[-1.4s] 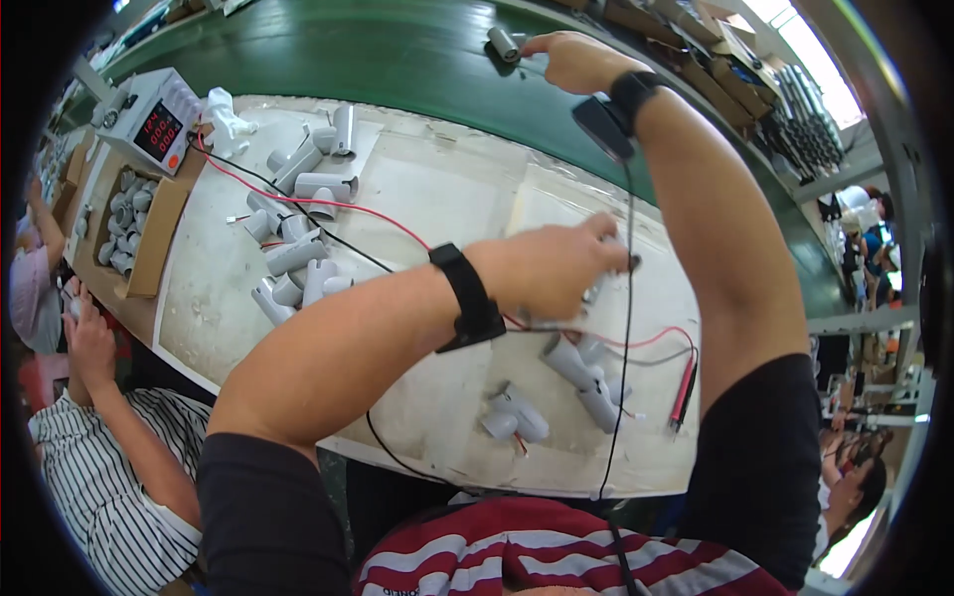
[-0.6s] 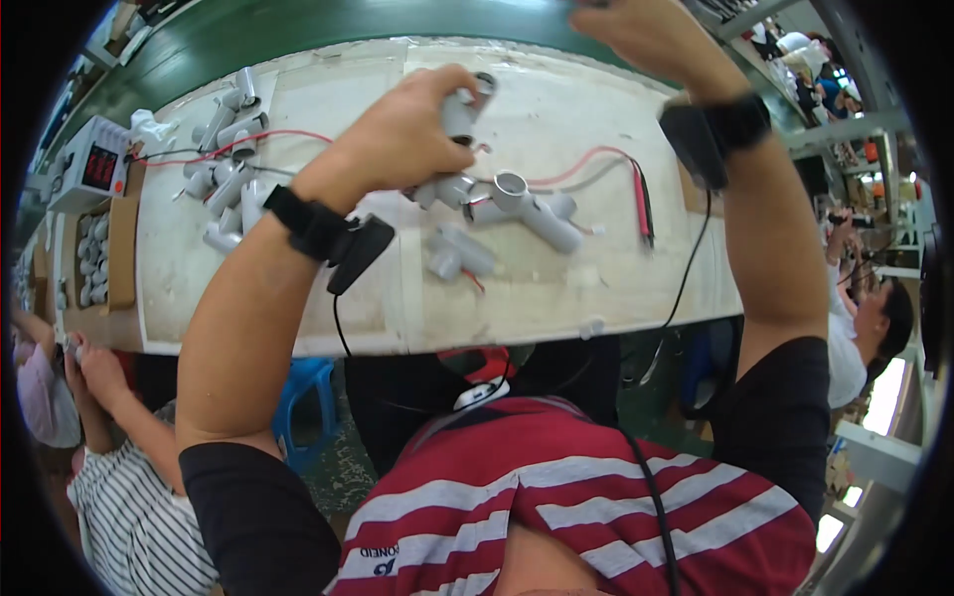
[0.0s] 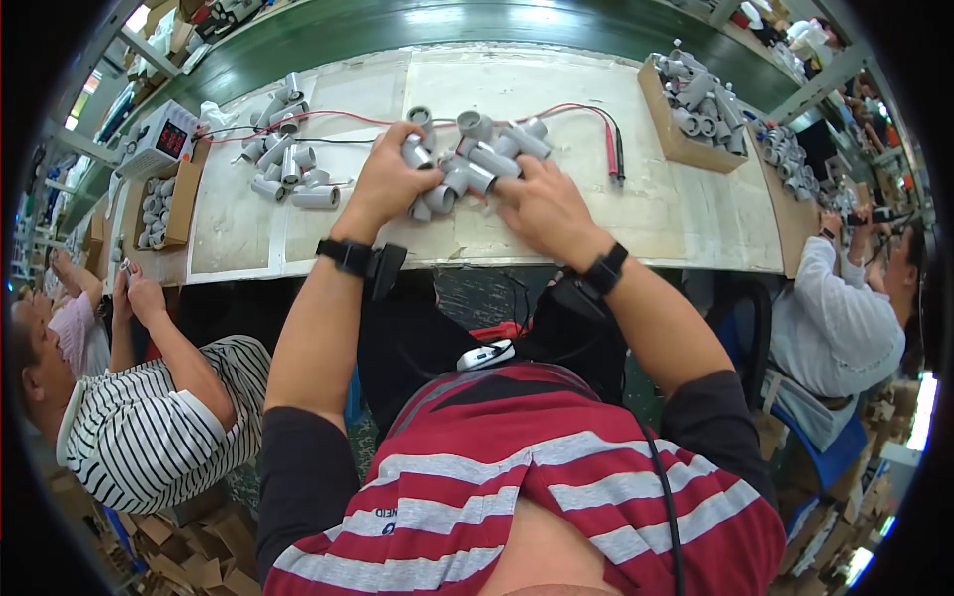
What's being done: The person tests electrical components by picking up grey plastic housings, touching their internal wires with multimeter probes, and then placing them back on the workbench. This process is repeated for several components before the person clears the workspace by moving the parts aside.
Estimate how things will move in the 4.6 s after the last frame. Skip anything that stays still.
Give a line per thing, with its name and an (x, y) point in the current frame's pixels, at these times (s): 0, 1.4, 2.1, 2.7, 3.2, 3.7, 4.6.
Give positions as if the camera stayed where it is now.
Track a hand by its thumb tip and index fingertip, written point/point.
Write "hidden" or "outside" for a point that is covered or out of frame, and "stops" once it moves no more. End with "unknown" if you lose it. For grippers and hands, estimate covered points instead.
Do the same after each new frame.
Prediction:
red and black test probes: (614, 152) (628, 101) (640, 146) (580, 168) (559, 187) (533, 228) (579, 191)
grey plastic housing: (419, 140) (477, 121) (481, 151) stops
grey plastic housing: (493, 159) (547, 139) stops
grey plastic housing: (432, 201) (432, 201) (432, 201) (432, 201) (432, 201) (432, 201) (469, 167)
left hand: (435, 171)/(418, 139) (464, 119)/(478, 96) (537, 226)/(544, 209) (539, 206)/(541, 212) (524, 221)/(532, 227) (497, 258)/(502, 262) (479, 187)/(471, 153)
right hand: (509, 203)/(503, 190) (623, 97)/(629, 99) (626, 145)/(626, 149) (568, 166)/(564, 164) (552, 189)/(548, 178) (506, 240)/(501, 231) (558, 191)/(562, 194)

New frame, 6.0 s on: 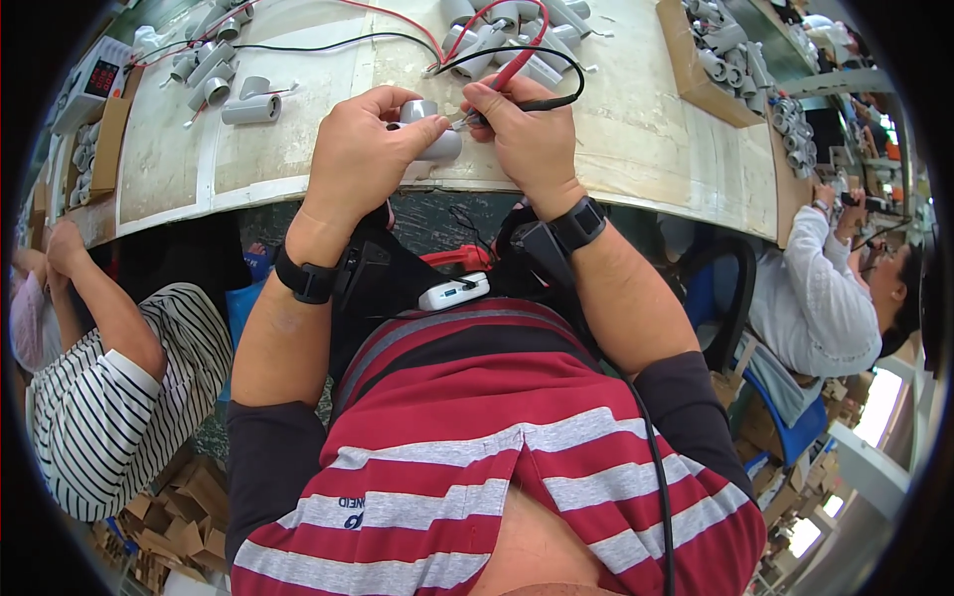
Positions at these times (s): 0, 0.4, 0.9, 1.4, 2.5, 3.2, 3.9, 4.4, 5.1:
red and black test probes: (510, 89) (507, 90) (503, 85) (512, 94) (520, 96) (548, 81) (548, 108) (564, 107) (559, 107)
grey plastic housing: (474, 49) (474, 49) (474, 49) (474, 49) (474, 49) (474, 49) (474, 49) (469, 42) (401, 90)
grey plastic housing: (428, 131) (426, 126) (420, 125) (432, 133) (446, 127) (383, 129) (259, 102) stops
left hand: (445, 122)/(420, 110) (438, 117)/(419, 101) (435, 135)/(409, 85) (456, 165)/(441, 101) (464, 161)/(453, 116) (390, 148)/(383, 105) (411, 145)/(419, 88) (456, 61)/(444, 10) (393, 115)/(375, 68)
right hand: (474, 87)/(469, 92) (465, 99)/(468, 94) (462, 95)/(465, 95) (467, 98)/(470, 101) (480, 94)/(482, 95) (508, 81)/(506, 88) (543, 121)/(550, 116) stops

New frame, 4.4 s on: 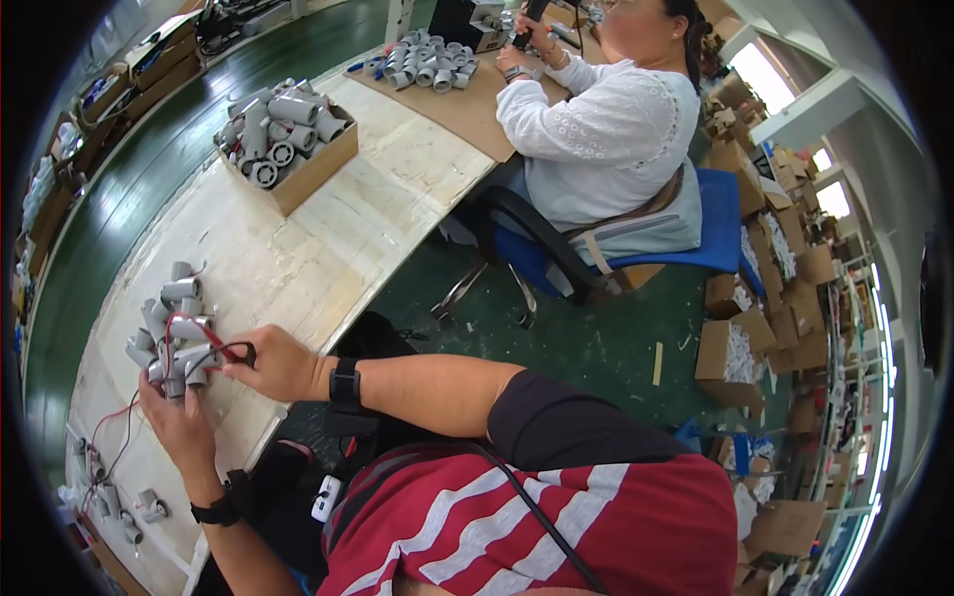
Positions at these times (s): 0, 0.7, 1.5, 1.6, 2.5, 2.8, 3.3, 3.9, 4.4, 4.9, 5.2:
red and black test probes: (232, 355) (230, 359) (231, 346) (232, 346) (231, 340) (237, 333) (236, 336) (234, 338) (229, 347) (233, 353) (236, 351)
grey plastic housing: (170, 377) (182, 440) (193, 475) (192, 475) (169, 469) (164, 476) (164, 459) (175, 470) (186, 471) stops
left hand: (182, 386)/(145, 369) (197, 452)/(165, 433) (191, 488)/(146, 459) (188, 488)/(143, 462) (180, 474)/(155, 452) (167, 484)/(153, 454) (164, 465)/(147, 437) (184, 471)/(151, 443) (198, 477)/(163, 453) stops
right hand: (229, 372)/(233, 364) (229, 377)/(235, 368) (225, 369)/(232, 368) (225, 369)/(232, 368) (223, 364)/(229, 363) (224, 353)/(231, 354) (234, 331)/(239, 335) (222, 355)/(229, 355) (223, 370)/(230, 370) stops

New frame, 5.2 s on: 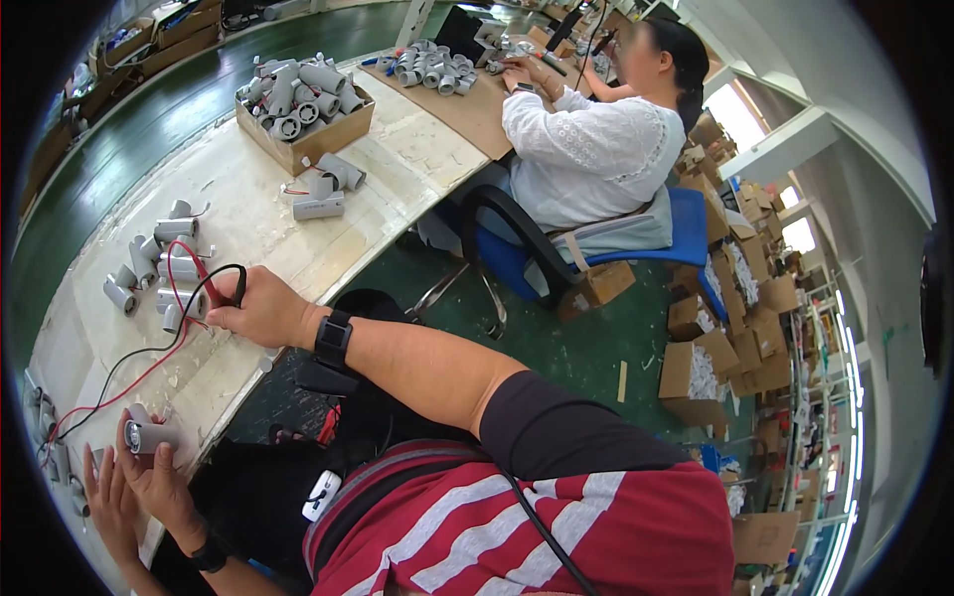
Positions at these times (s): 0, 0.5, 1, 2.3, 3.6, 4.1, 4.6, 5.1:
red and black test probes: (224, 299) (238, 278) (226, 288) (149, 379) (162, 360) (166, 356) (148, 233) (181, 215)
grey plastic housing: (149, 434) (143, 429) (136, 441) (157, 438) (137, 457) (136, 454) (87, 488) (96, 516)
left hand: (158, 443)/(125, 413) (163, 433)/(125, 400) (161, 434)/(124, 401) (161, 447)/(132, 414) (172, 431)/(137, 401) (170, 417)/(138, 391) (96, 474)/(72, 460) (185, 330)/(187, 285)
right hand: (214, 321)/(220, 317) (216, 305)/(221, 306) (200, 313)/(205, 319) (152, 396)/(160, 391) (154, 382)/(164, 383) (155, 375)/(162, 376) (125, 256)/(132, 264) (154, 236)/(157, 240)

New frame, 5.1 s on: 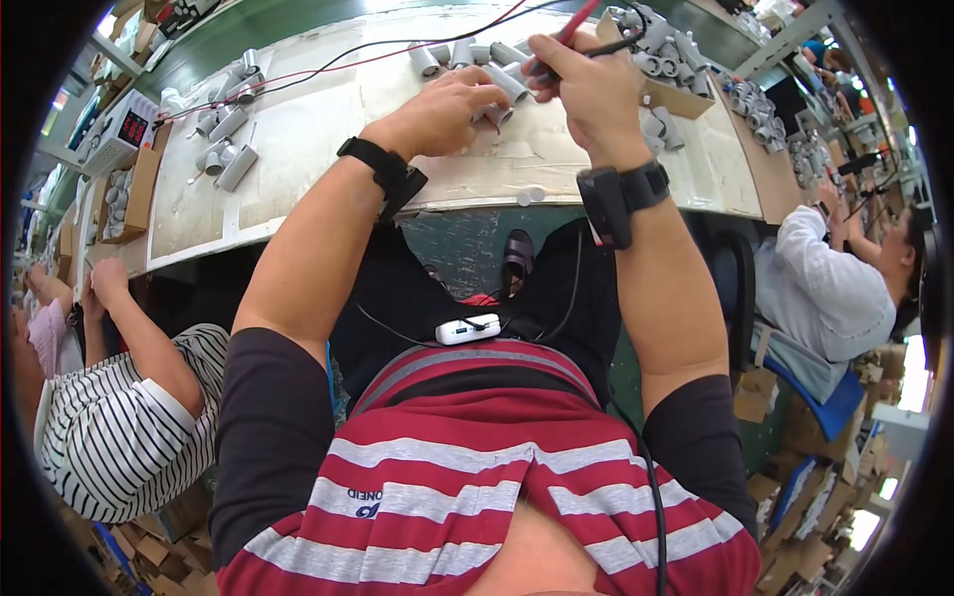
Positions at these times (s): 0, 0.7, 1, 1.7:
red and black test probes: (566, 48) (537, 84) (499, 109) (483, 118)
grey plastic housing: (493, 101) (436, 135) (417, 162) (424, 165)
left hand: (472, 126)/(504, 99) (435, 147)/(431, 120) (413, 147)/(412, 143) (426, 153)/(418, 142)
right hand: (534, 40)/(527, 46) (510, 78)/(503, 88) (466, 105)/(464, 114) (453, 118)/(456, 127)

